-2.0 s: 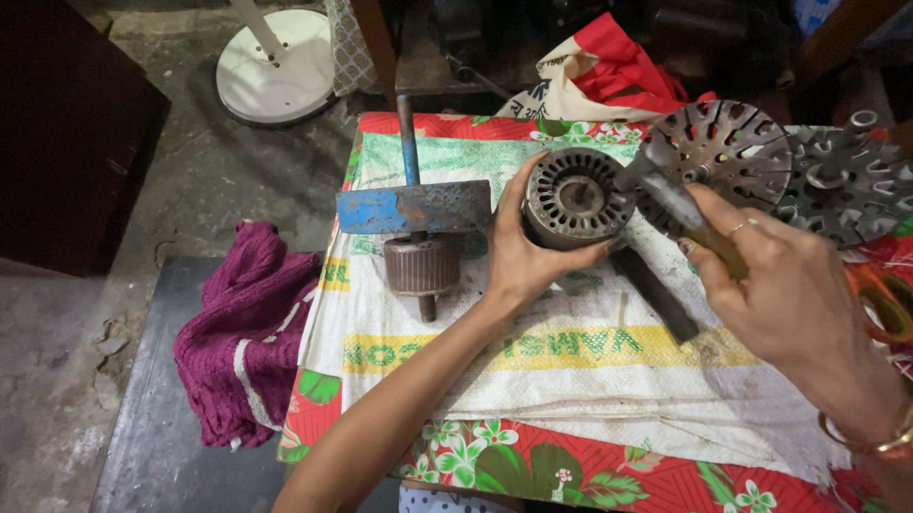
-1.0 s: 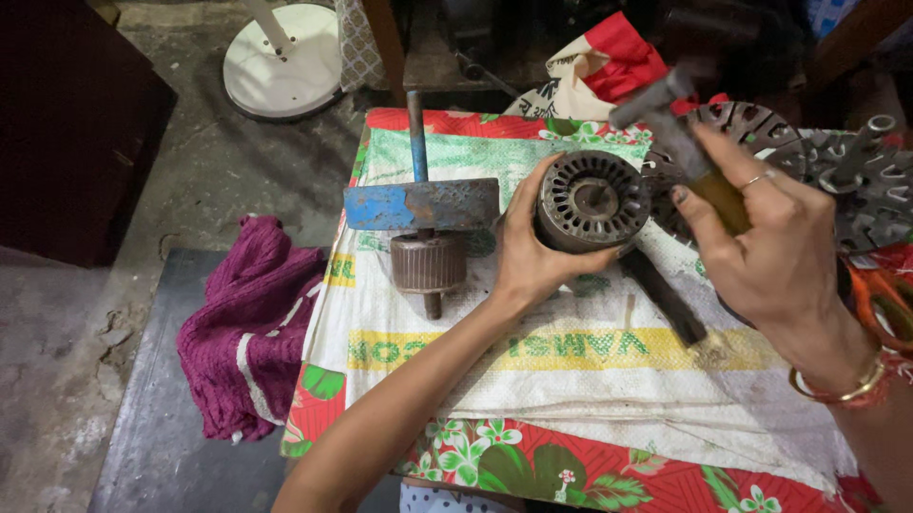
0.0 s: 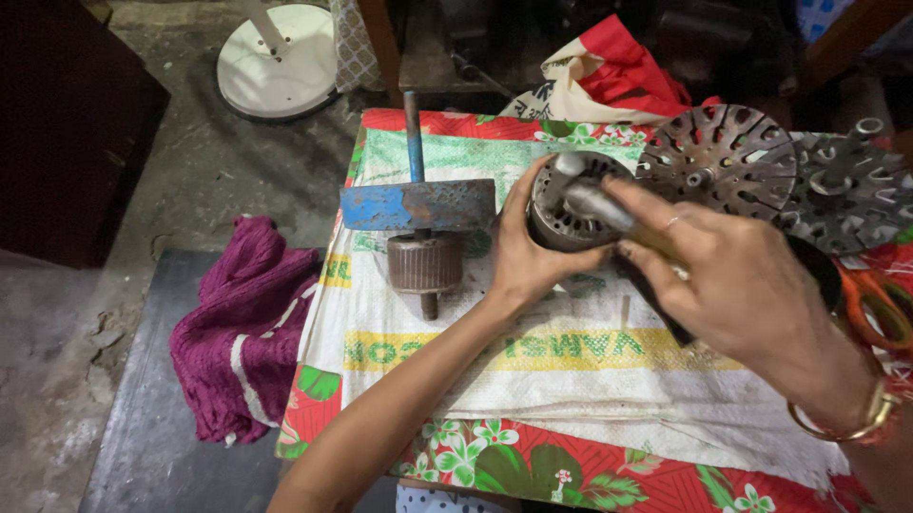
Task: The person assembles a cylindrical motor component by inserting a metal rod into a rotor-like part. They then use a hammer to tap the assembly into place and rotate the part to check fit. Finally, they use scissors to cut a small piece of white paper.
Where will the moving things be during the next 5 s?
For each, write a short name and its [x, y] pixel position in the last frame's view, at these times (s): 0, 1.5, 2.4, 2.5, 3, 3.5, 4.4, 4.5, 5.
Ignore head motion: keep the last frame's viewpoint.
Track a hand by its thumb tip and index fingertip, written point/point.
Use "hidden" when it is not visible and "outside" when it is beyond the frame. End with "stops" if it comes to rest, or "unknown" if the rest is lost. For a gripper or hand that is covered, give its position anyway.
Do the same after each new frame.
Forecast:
slotted cylindrical motor core: [573, 208] [589, 207] [589, 205] [589, 204] [592, 209] [597, 212] [598, 200] stops
wooden-handled hammer: [635, 231] [717, 232] [728, 239] [714, 230] [699, 243] [731, 273] [772, 261] stops
left hand: [604, 253]/[550, 155] [609, 257]/[563, 163] [609, 255]/[562, 160] [609, 257]/[563, 158] [614, 262]/[568, 160] [615, 266]/[573, 165] [591, 255]/[584, 158] [583, 256]/[582, 162] [615, 249]/[556, 147]
right hand: [633, 250]/[618, 177] [703, 254]/[704, 184] [702, 256]/[713, 194] [698, 248]/[708, 186] [682, 260]/[681, 195] [685, 261]/[677, 223] [605, 224]/[629, 167] [604, 219]/[628, 160] [622, 211]/[634, 155]

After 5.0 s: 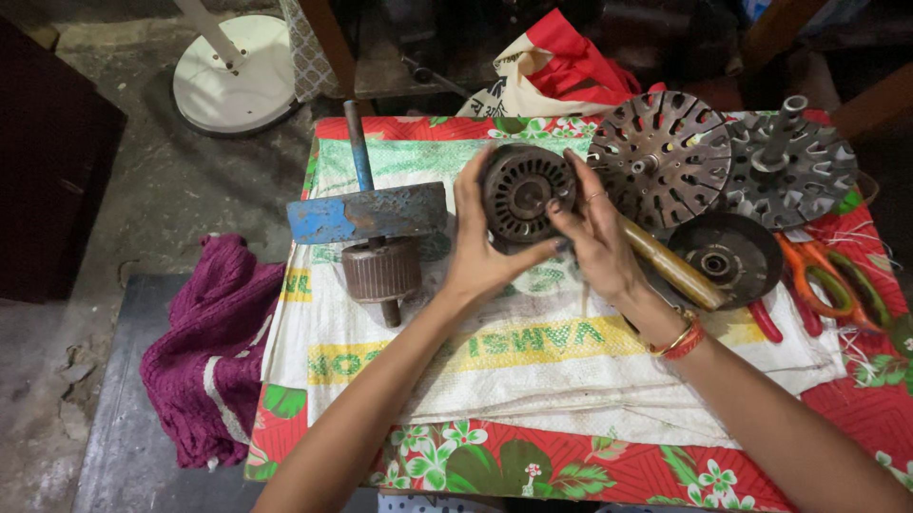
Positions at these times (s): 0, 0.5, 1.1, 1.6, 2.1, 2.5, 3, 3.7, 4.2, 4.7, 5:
white paper strip: [797, 235] [797, 235] [797, 235] hidden hidden hidden hidden hidden [812, 227] [713, 192] [625, 161]
left hand: [552, 244]/[484, 149] [527, 212]/[484, 152] [543, 226]/[486, 151] [535, 211]/[478, 148] [535, 210]/[477, 148] [534, 210]/[478, 151] [538, 210]/[479, 152] [537, 210]/[478, 153] [535, 212]/[478, 151] [530, 213]/[470, 153] [578, 273]/[518, 168]
right hand: [555, 206]/[565, 151] [541, 212]/[554, 161] [538, 210]/[559, 163] [816, 174]/[820, 150] [784, 246]/[807, 229] [798, 236]/[819, 231] [801, 240]/[814, 229] [809, 232]/[813, 233] [815, 226]/[816, 232] [873, 205]/[868, 205] [712, 210]/[706, 205]

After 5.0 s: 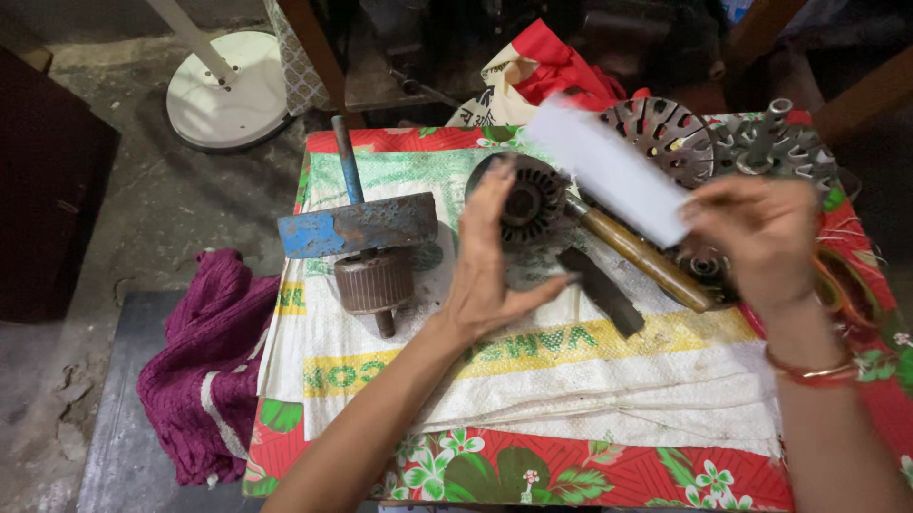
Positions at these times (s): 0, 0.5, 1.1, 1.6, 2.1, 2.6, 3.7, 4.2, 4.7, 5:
orange-handled scissors: [839, 291] [839, 291] [791, 256] [793, 264] [796, 232] [803, 158] [578, 227] [605, 239] [610, 249] [611, 249]
white paper strip: [611, 168] [518, 224] [510, 218] [501, 217] [497, 217] [505, 231] [507, 234] [502, 264] stops
left hand: [569, 279]/[506, 177] [515, 233]/[528, 198] [519, 238]/[516, 187] [515, 236]/[510, 182] [508, 239]/[507, 184] [486, 235]/[469, 200] [496, 235]/[508, 206] [505, 234]/[517, 225] [518, 235]/[532, 233] [520, 233]/[536, 234]
right hand: [699, 214]/[693, 209] [699, 202]/[698, 196] [786, 285]/[811, 253] [788, 288]/[820, 265] unknown

